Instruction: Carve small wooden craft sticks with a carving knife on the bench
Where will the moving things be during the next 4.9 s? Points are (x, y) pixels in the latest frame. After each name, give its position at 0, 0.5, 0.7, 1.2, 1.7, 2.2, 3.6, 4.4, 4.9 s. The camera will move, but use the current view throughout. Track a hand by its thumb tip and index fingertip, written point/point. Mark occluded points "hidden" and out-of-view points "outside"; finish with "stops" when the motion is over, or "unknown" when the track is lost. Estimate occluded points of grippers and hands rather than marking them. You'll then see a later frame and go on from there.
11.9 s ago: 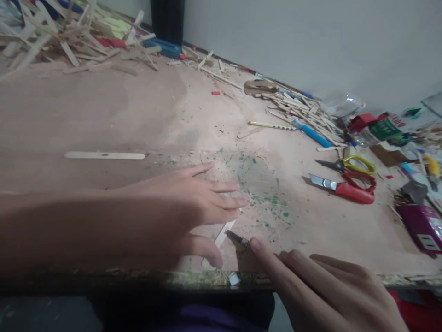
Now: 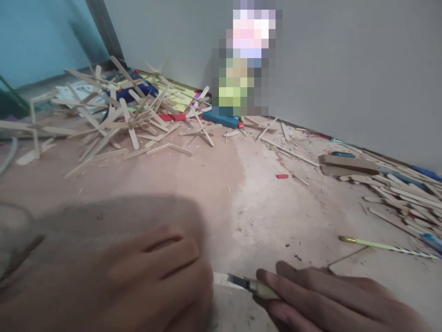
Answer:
carving knife with olive handle: hidden hidden hidden (268, 295) (269, 292) (277, 309) (278, 298) (281, 290) (280, 298)
wooden craft stick: hidden hidden hidden (225, 297) (225, 293) (218, 285) (225, 296) (212, 308) (223, 320)

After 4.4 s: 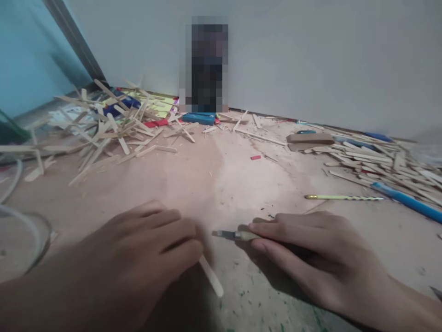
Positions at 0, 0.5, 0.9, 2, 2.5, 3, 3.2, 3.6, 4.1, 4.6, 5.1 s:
carving knife with olive handle: (252, 237) (251, 242) (274, 217) hidden hidden (254, 226) (249, 221) (242, 217) (244, 218) (240, 215) (253, 209)
wooden craft stick: (204, 263) (209, 263) (210, 263) (216, 260) (216, 261) (213, 261) (209, 260) (211, 259) (212, 259) (208, 258) (206, 251)
left hand: (168, 247)/(196, 265) (212, 274)/(193, 258) (217, 286)/(199, 253) (226, 288)/(207, 247) (228, 296)/(208, 243) (222, 292)/(212, 241) (219, 278)/(208, 246) (216, 282)/(208, 245) (214, 283)/(211, 243) (209, 270)/(208, 243) (198, 265)/(211, 238)
right hand: (253, 235)/(247, 253) (256, 240)/(243, 256) (271, 219)/(274, 225) unknown

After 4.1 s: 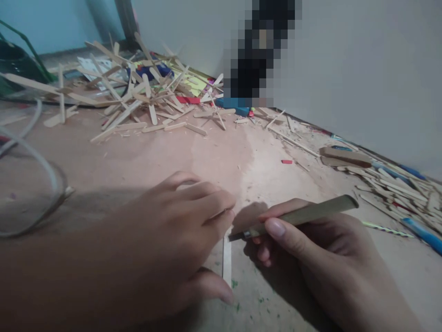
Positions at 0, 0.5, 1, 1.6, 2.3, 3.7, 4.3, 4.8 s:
carving knife with olive handle: (294, 218) (290, 213) (311, 210) (305, 214) (310, 217) (306, 221) (305, 213) (323, 210)
wooden craft stick: (227, 252) (223, 250) (223, 243) (220, 243) (218, 242) (222, 241) stops
left hand: (226, 277)/(229, 235) (222, 262)/(226, 235) (211, 254)/(232, 230) (204, 256)/(245, 219) (194, 251)/(239, 218) (226, 269)/(224, 235) (224, 275)/(219, 242) (215, 267)/(237, 231)
right hand: (256, 216)/(254, 232) (261, 219)/(258, 232) (284, 205)/(261, 231) (267, 231)/(249, 232) (283, 213)/(258, 240) (264, 218)/(253, 237) (259, 224)/(252, 235) (294, 202)/(272, 242)

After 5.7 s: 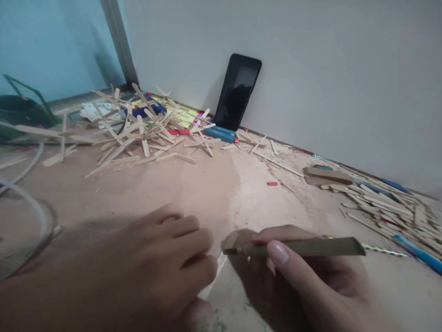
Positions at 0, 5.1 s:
left hand: (198, 293)/(199, 293) (232, 308)/(248, 289)

